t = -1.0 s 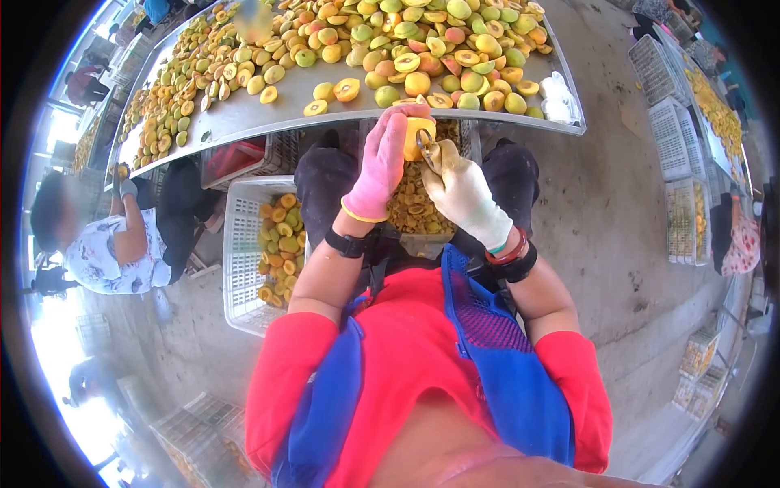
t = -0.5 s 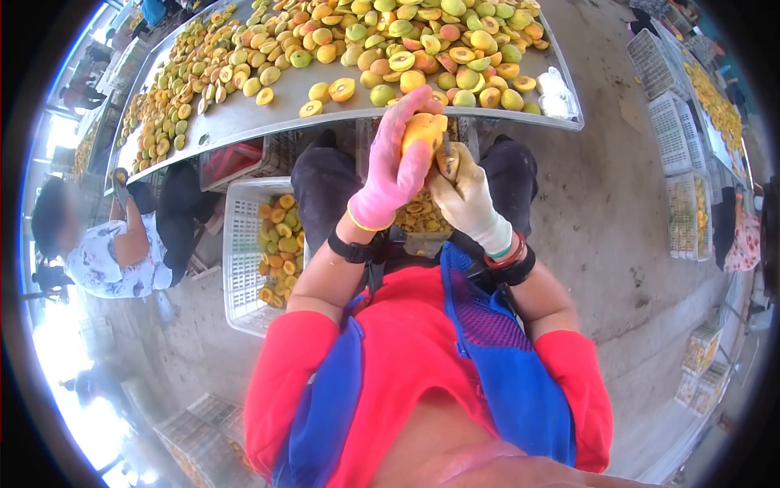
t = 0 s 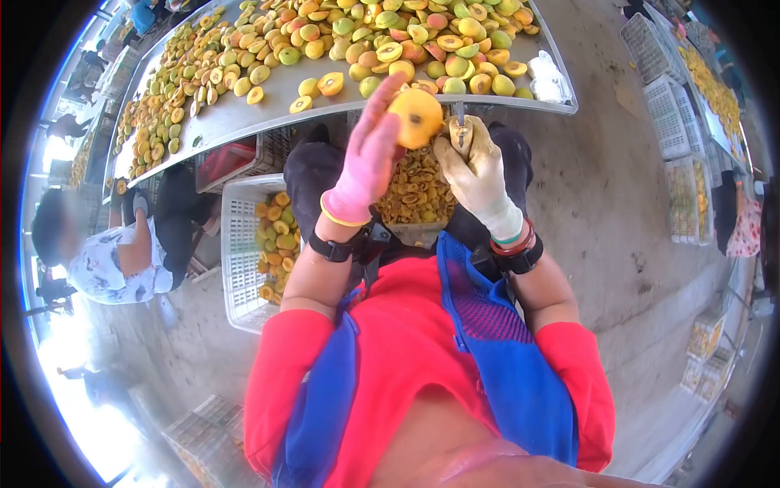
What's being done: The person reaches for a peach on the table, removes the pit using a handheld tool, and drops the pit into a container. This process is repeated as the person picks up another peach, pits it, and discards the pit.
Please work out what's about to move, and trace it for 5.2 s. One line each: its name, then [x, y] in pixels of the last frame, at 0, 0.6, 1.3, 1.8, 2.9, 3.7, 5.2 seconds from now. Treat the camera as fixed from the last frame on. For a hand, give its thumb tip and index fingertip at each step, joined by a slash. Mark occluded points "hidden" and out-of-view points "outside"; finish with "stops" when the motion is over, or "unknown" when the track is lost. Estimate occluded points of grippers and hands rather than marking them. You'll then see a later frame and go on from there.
yellow peach half: [414, 118] [386, 106] [398, 116] [397, 123] [395, 125] [391, 122] [392, 131]
metal pitting knife: [461, 132] [430, 142] [421, 148] [416, 156] [415, 174] [427, 148] [425, 162]
left hand: [398, 118]/[404, 78] [349, 99]/[397, 85] [359, 100]/[403, 86] [362, 112]/[392, 96] [373, 130]/[381, 102] [347, 109]/[404, 104] [387, 128]/[394, 105]
right hand: [436, 161]/[437, 151] [423, 161]/[431, 152] [415, 166]/[421, 158] [413, 174]/[419, 162] [408, 195]/[411, 184] [419, 163]/[427, 151] [412, 168]/[412, 170]

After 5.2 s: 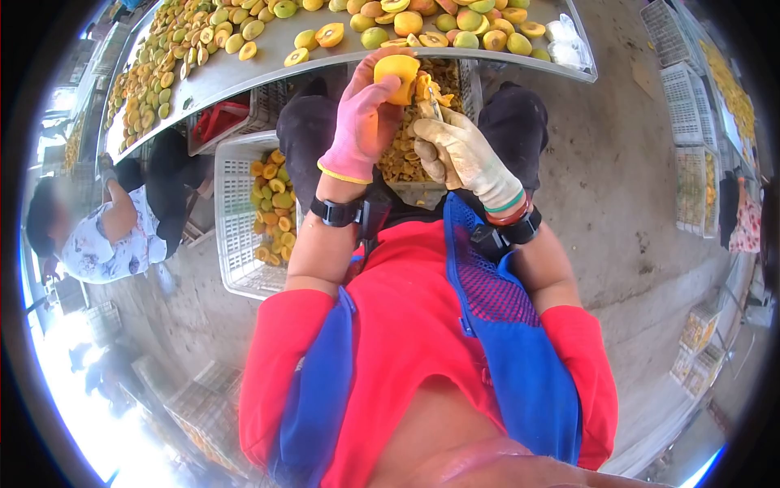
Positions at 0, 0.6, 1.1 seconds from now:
yellow peach half: [397, 78] [409, 88] [416, 89]
left hand: [392, 74]/[400, 50] [396, 71]/[410, 58] [407, 85]/[411, 65]
right hand: [419, 121]/[419, 123] [413, 135]/[421, 137] [411, 141]/[420, 139]

